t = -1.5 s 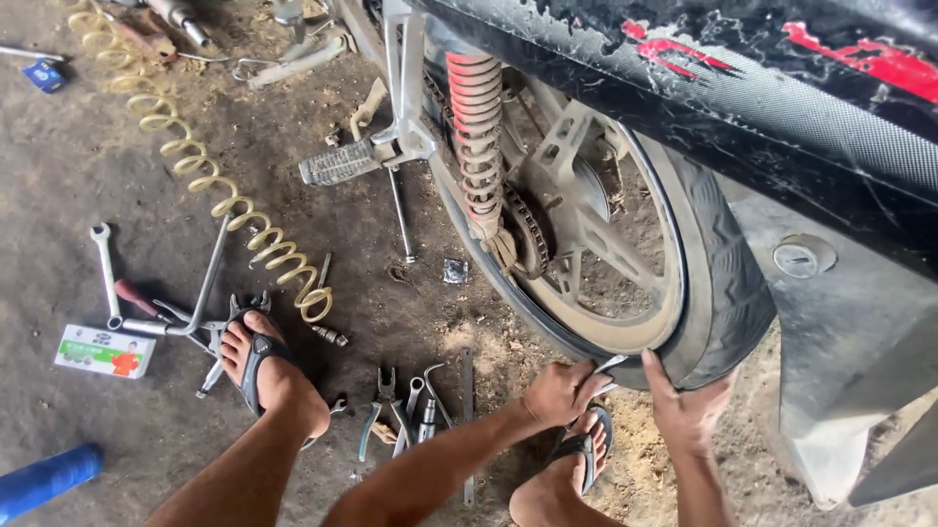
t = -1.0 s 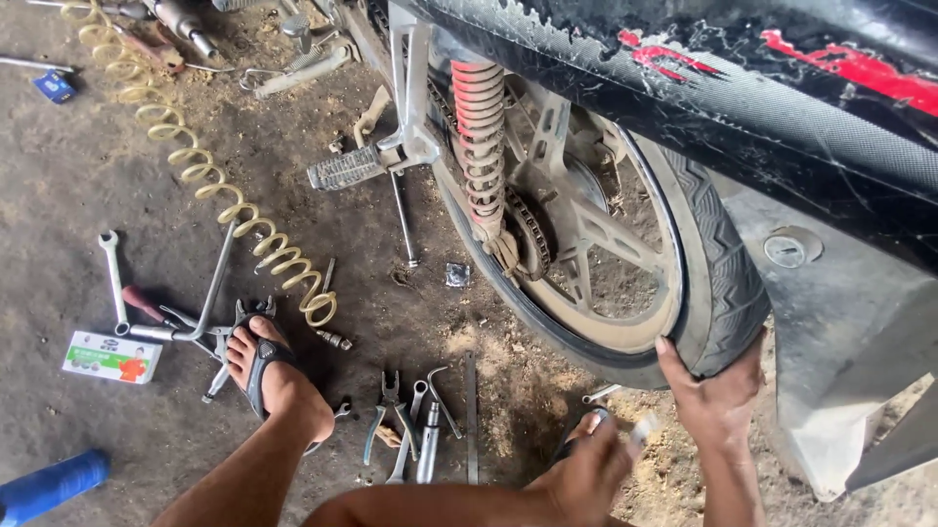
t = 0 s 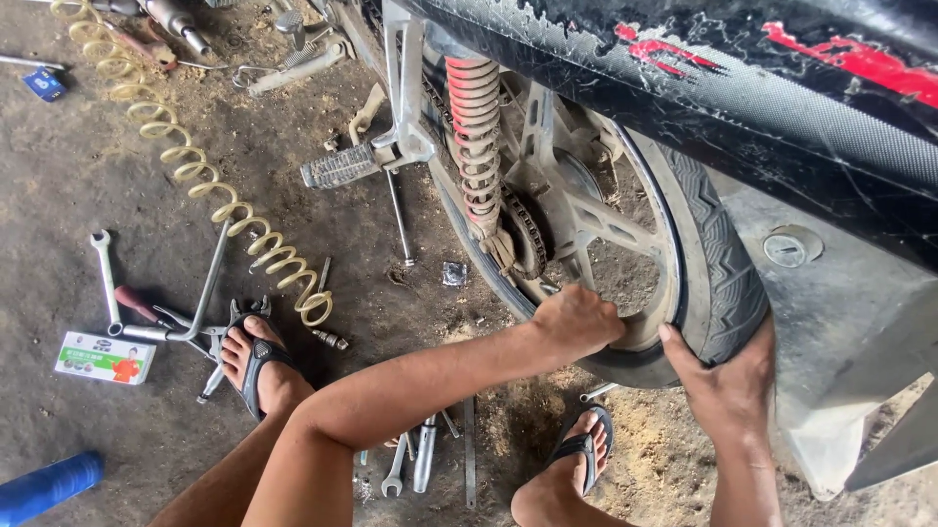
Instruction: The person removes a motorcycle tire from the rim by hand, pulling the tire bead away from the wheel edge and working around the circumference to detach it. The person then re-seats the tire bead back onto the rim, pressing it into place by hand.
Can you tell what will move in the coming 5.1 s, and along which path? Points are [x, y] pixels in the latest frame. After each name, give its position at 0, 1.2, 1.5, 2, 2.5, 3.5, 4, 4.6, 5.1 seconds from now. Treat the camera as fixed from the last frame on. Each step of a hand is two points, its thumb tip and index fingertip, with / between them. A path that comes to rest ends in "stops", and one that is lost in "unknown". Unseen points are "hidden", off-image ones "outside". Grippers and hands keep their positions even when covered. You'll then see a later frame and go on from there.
metal tire lever: [548, 288] [622, 373] [627, 374] [573, 312] [532, 293] [568, 347] [601, 335] hidden hidden
left hand: [571, 348]/[597, 334] [623, 384]/[622, 411] [625, 384]/[626, 409] [574, 325]/[575, 316] [585, 335]/[572, 339] [580, 392]/[581, 401] [596, 351]/[596, 355] [569, 334]/[572, 330] [594, 344]/[580, 347]
right hand: [664, 336]/[767, 295] [663, 345]/[760, 316] [647, 350]/[727, 324] [666, 340]/[766, 305] [661, 343]/[756, 302] [656, 339]/[737, 306] [660, 342]/[741, 304] [662, 339]/[765, 309] [663, 336]/[757, 307]

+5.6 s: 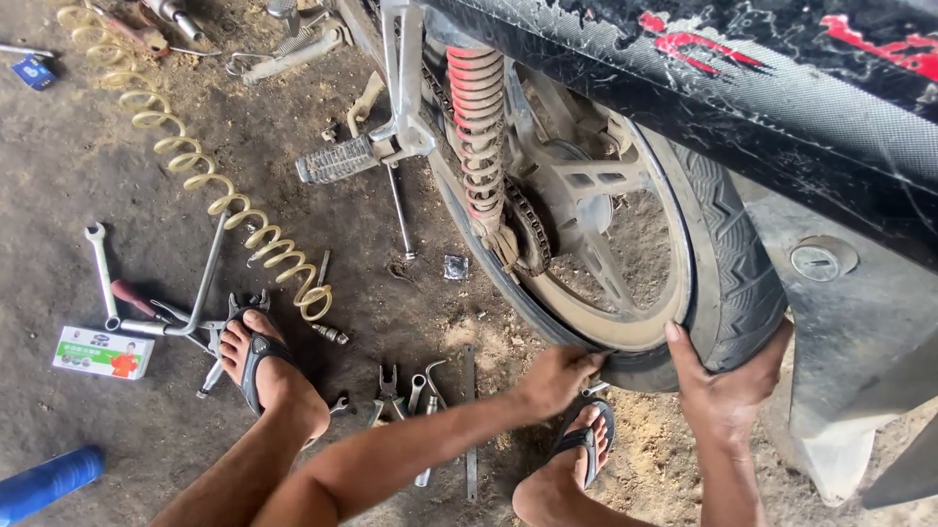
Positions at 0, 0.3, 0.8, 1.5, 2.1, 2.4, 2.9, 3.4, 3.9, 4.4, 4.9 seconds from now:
metal tire lever: [598, 356] [608, 362] [614, 360] [557, 319] [562, 327] [566, 331] [571, 338] [583, 353] [608, 366] [586, 331] [583, 346]
left hand: [602, 358]/[590, 388] [609, 363]/[613, 381] [609, 371]/[603, 386] [554, 326]/[553, 331] [601, 339]/[573, 343] [575, 332]/[565, 329] [561, 341]/[559, 349] [580, 357]/[583, 372] [605, 368]/[613, 383] [578, 340]/[574, 354] [586, 326]/[566, 335]
right hand: [678, 329]/[786, 306] [660, 350]/[759, 326] [658, 348]/[737, 312] [655, 352]/[731, 311] [653, 351]/[728, 309] [654, 351]/[740, 307] [658, 348]/[746, 302] [662, 345]/[756, 300] [657, 348]/[655, 352] [668, 342]/[761, 310] [664, 341]/[742, 308]

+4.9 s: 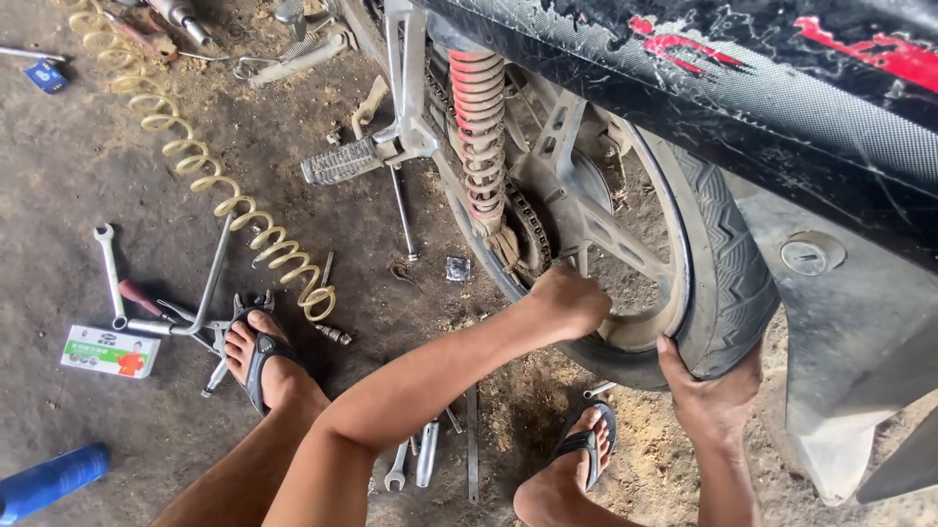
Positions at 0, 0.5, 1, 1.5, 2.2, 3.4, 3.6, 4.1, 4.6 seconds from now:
metal tire lever: [584, 344] [581, 359] [578, 372] [588, 322] [548, 298] [587, 347] [594, 356] [598, 363] [575, 359]
left hand: [586, 325]/[567, 333] [589, 331]/[576, 335] [580, 378]/[574, 406] [590, 342]/[587, 335] [587, 352]/[588, 338] [588, 356]/[592, 351] [596, 361]/[591, 379] [593, 370]/[597, 382] [556, 372]/[576, 376]
right hand: [664, 339]/[741, 306] [661, 338]/[738, 306] [665, 342]/[748, 304] [663, 344]/[739, 307] [663, 346]/[738, 309] [662, 344]/[733, 305] [661, 343]/[738, 309] [658, 344]/[741, 305] [641, 344]/[698, 354]

